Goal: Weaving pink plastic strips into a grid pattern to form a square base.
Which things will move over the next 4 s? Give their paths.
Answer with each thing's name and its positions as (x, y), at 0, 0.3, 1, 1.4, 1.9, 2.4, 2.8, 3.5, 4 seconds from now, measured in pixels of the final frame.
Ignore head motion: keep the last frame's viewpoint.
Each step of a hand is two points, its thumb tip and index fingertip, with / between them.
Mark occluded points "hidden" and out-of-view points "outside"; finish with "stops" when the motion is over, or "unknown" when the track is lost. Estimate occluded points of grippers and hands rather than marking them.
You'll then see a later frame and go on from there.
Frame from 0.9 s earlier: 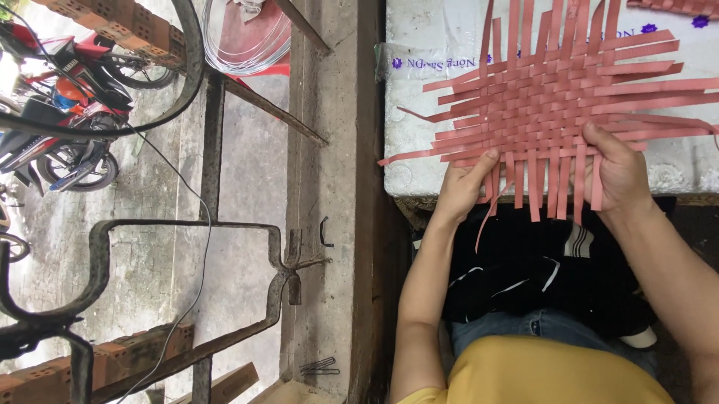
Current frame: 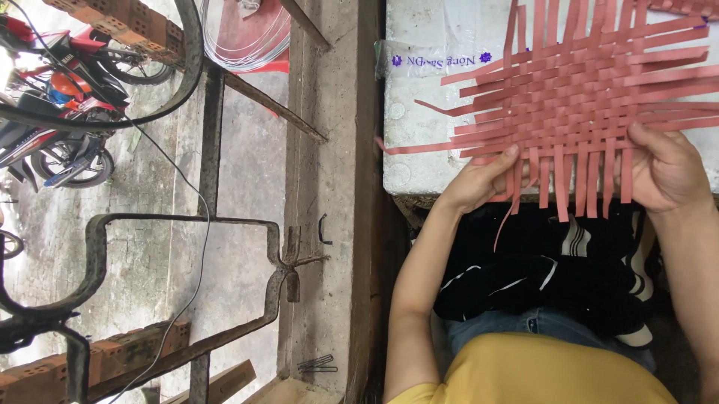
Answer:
pink woven strip mat: (567, 99) (576, 96) (541, 127) (540, 122) (540, 121) (537, 120) (539, 120) (546, 113) (550, 111)
left hand: (516, 150)/(519, 184) (503, 154)/(528, 153) (486, 183)/(483, 161) (491, 170)/(485, 160) (491, 167)/(483, 165) (488, 168)/(483, 164) (487, 168)/(483, 161) (551, 157)/(535, 138) (548, 156)/(548, 123)
right hand: (632, 128)/(616, 118) (641, 125)/(625, 115) (658, 165)/(657, 169) (607, 158)/(607, 149) (598, 167)/(607, 147) (573, 164)/(609, 154) (571, 157)/(593, 149) (571, 155)/(590, 144) (575, 149)/(595, 136)

